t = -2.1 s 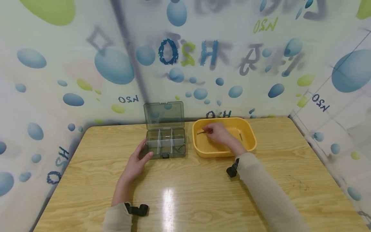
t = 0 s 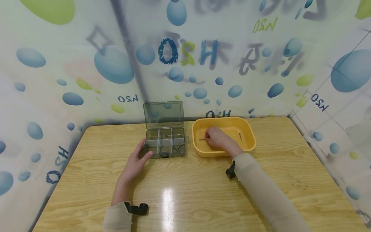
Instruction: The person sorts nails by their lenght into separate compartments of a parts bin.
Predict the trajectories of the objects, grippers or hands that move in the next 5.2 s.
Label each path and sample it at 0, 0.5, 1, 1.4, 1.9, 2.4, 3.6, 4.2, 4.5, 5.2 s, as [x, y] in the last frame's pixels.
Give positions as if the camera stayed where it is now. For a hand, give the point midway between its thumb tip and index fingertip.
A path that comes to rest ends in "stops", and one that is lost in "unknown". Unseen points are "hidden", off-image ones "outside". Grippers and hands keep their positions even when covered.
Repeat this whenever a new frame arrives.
dark metal nail: [202, 140] [202, 140] [200, 136] [198, 135] [197, 132] [187, 136] hidden hidden hidden hidden
right hand: [203, 140] [201, 141] [200, 137] [198, 137] [194, 133] [185, 137] [186, 134] [201, 131] [202, 132] [213, 130]

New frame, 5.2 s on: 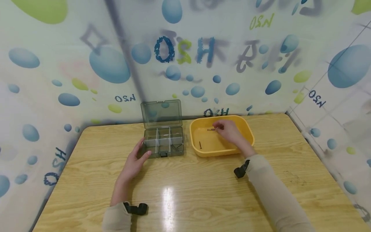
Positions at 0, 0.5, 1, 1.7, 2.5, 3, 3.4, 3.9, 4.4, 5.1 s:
dark metal nail: [211, 130] [211, 130] [211, 130] [214, 131] [211, 130] [203, 131] [199, 130] [188, 135] [178, 134] [162, 141]
right hand: [212, 128] [212, 128] [213, 130] [212, 133] [209, 131] [202, 132] [198, 131] [186, 135] [177, 136] [161, 143]

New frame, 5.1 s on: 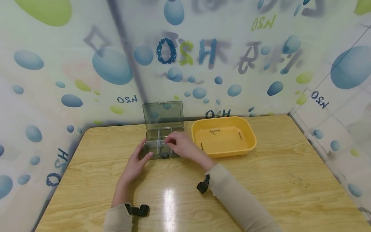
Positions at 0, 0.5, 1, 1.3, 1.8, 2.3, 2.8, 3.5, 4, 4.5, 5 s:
right hand: [163, 144] [159, 144] [162, 142] [168, 140] [180, 136] [194, 130] [204, 125] [210, 132] stops

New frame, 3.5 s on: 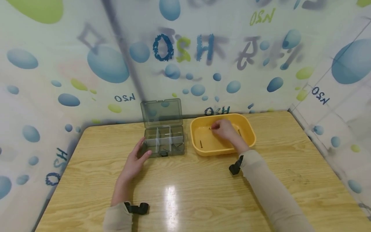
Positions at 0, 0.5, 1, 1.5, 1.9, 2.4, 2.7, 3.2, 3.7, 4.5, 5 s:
dark metal nail: [211, 129] [210, 130] [210, 131] [211, 131] [210, 130] [204, 131] [199, 131] [183, 137] [171, 143] [162, 141] hidden
right hand: [209, 129] [209, 132] [209, 132] [208, 131] [208, 132] [203, 132] [197, 133] [182, 138] [169, 143] [161, 140] [161, 143]

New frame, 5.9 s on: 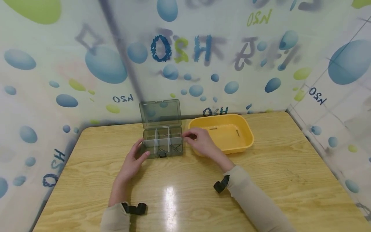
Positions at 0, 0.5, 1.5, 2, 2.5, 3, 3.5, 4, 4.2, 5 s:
dark metal nail: [213, 128] [213, 128] [213, 128] [213, 130] [213, 130] [212, 130] [207, 127] [195, 123] [190, 125] [169, 135]
right hand: [181, 137] [194, 130] [212, 126] [211, 129] [210, 130] [210, 130] [204, 128] [194, 124] [189, 126] [169, 137]

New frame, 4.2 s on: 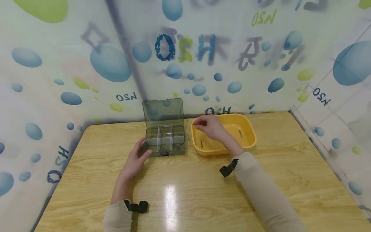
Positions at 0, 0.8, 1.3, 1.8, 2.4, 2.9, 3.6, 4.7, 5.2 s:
dark metal nail: [193, 124] [172, 134] [165, 137] hidden hidden hidden hidden hidden hidden
right hand: [192, 126] [171, 136] [164, 138] [162, 140] [172, 137] [190, 133] [197, 139] [198, 145] [198, 144]

